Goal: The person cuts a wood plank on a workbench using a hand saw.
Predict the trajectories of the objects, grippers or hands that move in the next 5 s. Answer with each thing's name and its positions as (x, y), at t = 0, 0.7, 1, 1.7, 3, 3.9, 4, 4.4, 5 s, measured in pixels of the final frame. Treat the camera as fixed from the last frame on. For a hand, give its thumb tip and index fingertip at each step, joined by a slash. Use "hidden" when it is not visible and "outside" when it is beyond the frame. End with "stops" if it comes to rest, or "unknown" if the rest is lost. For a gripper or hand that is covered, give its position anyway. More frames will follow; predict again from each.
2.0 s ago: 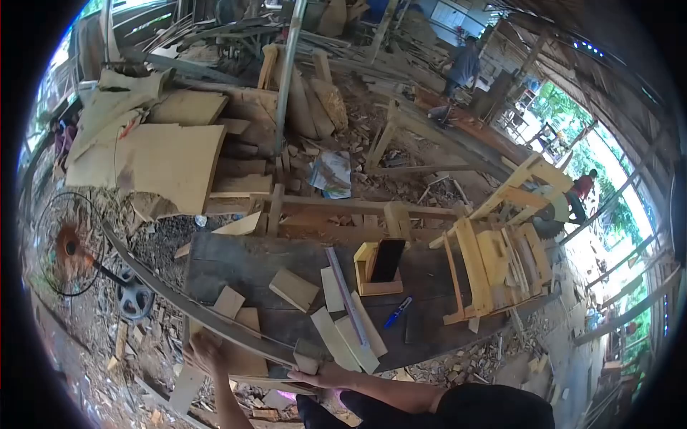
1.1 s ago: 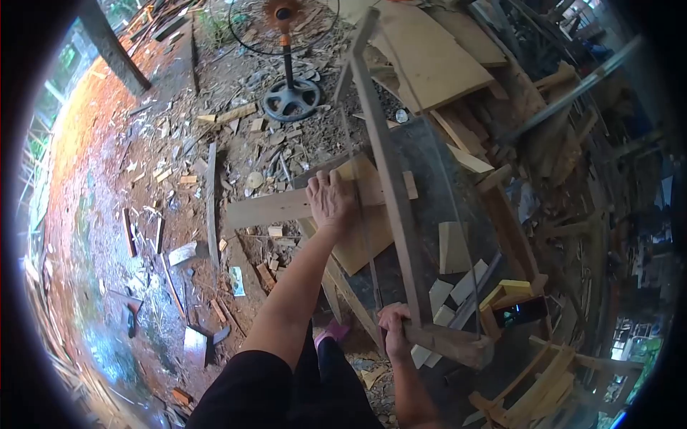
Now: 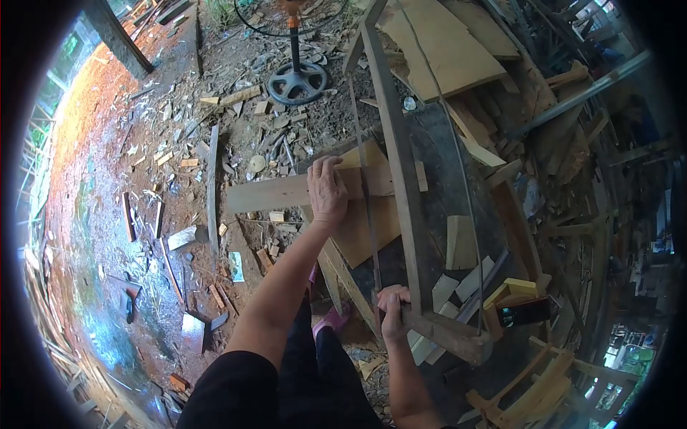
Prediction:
wooden frame saw: (403, 182) (398, 177) (395, 171) (341, 141) (352, 146) (400, 175) stops
left hand: (336, 172)/(337, 160) (348, 172)/(346, 166) (347, 171)/(346, 167) (338, 175)/(329, 157) (336, 172)/(331, 164) (350, 168)/(345, 165) stops
right hand: (391, 293)/(389, 301) (389, 293)/(387, 300) (387, 296)/(385, 299) (372, 287)/(362, 285) (379, 288)/(367, 288) (391, 310)/(389, 316) (389, 311)/(388, 318) (391, 316)/(391, 319) (388, 320)/(390, 322)

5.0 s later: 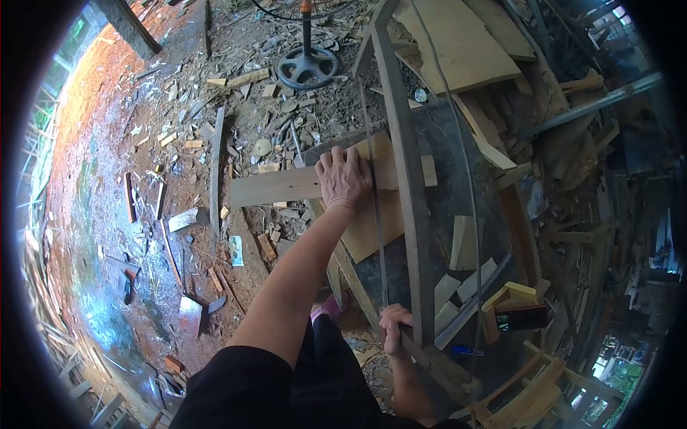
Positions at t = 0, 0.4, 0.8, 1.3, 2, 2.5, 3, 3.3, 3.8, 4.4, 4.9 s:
right hand: (390, 319)/(391, 321) (389, 320)/(390, 322) (388, 321)/(389, 322) (389, 324)/(392, 326) (392, 323)/(394, 324) (395, 311)/(396, 312) (401, 323)/(403, 323) (396, 304)/(399, 304) (394, 288)/(393, 289) (393, 298)/(393, 301) (392, 303)/(393, 305)

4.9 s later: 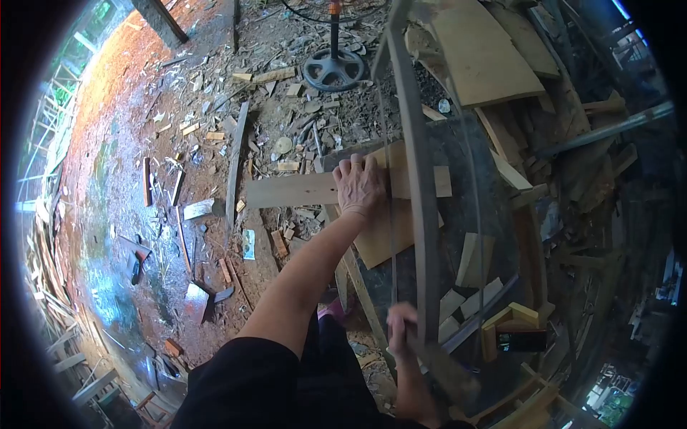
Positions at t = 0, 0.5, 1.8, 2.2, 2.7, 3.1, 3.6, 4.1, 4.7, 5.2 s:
wooden frame saw: (421, 182) (429, 179) (428, 176) (422, 174) (423, 172) (417, 174) (427, 170) (422, 172) (425, 184) (429, 180)
right hand: (395, 313)/(395, 315) (401, 318)/(401, 319) (399, 283)/(400, 285) (396, 272)/(397, 275) (395, 278)/(396, 281) (393, 278)/(393, 281) (397, 271)/(399, 275) (396, 280)/(397, 283) (396, 304)/(397, 306) (397, 305)/(394, 309)

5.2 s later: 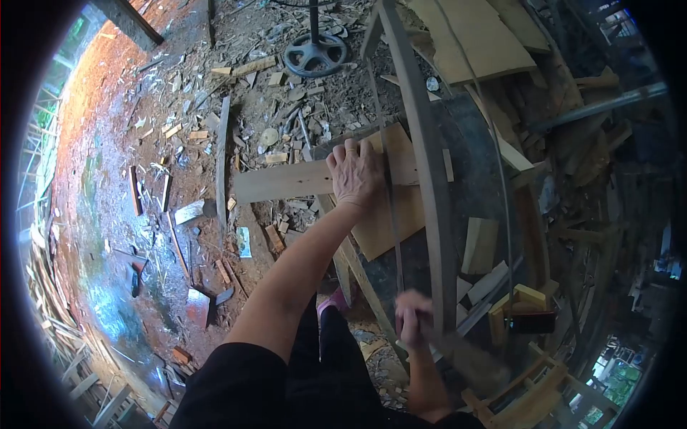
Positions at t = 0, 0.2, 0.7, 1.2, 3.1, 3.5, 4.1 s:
wooden frame saw: (430, 166) (421, 163) (429, 154) (409, 164) hidden hidden hidden
right hand: (406, 302)/(404, 305) (398, 282)/(399, 282) (398, 267)/(400, 269) (367, 290)/(368, 288) unknown

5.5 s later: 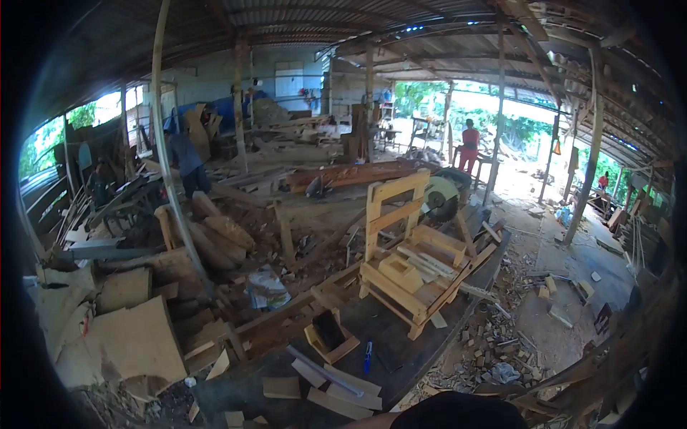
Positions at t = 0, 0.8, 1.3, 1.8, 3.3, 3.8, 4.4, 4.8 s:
wooden frame saw: hidden outside outside outside (210, 425) (209, 417) (217, 426) (222, 424)

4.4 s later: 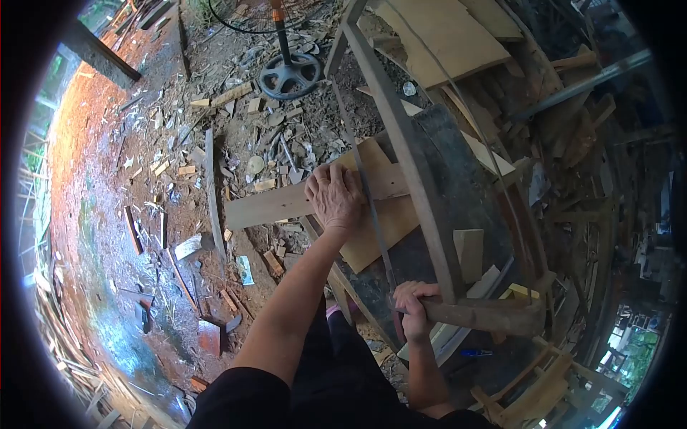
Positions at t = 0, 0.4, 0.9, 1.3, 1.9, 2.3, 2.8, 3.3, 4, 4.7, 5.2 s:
wooden frame saw: (413, 172) (414, 175) (409, 183) (399, 186) (407, 185) (407, 182) (411, 183) (401, 179) (396, 177) stops
right hand: (408, 296)/(414, 300) (401, 293)/(403, 299) (402, 302)/(403, 308) (396, 313)/(400, 316) (397, 310)/(399, 312) (394, 307)/(395, 313) (394, 307)/(394, 308) (387, 289)/(388, 294) (387, 299)/(387, 302) (389, 289)/(389, 290) (387, 287)/(386, 291)

